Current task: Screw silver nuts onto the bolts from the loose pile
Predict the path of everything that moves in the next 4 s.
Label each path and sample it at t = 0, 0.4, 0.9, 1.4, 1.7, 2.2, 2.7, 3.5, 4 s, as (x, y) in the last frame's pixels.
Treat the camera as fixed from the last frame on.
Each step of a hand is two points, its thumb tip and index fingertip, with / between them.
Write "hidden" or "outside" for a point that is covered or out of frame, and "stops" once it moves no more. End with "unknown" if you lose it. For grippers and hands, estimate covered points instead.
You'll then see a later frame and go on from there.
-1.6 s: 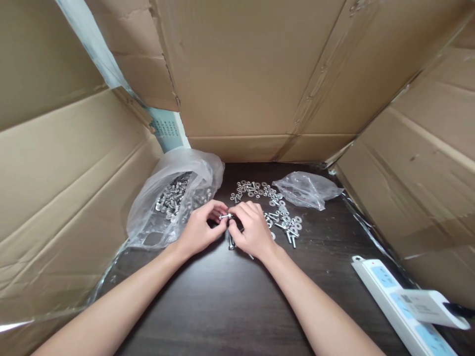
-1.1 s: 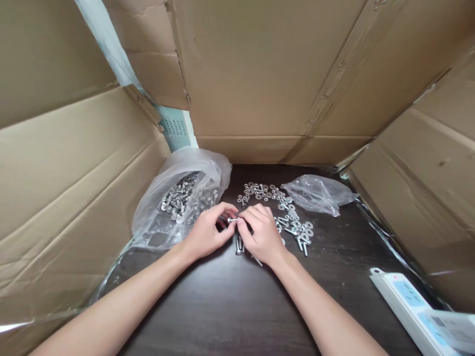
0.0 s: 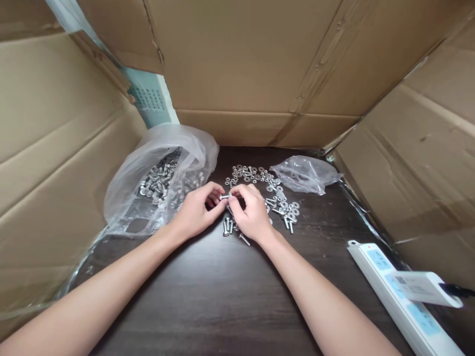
right hand: (231, 196)/(229, 200) (229, 199)/(226, 202) (228, 200)/(226, 203) (230, 204)/(232, 216) (233, 204)/(225, 200) (238, 197)/(231, 205) (239, 197)/(225, 196) stops

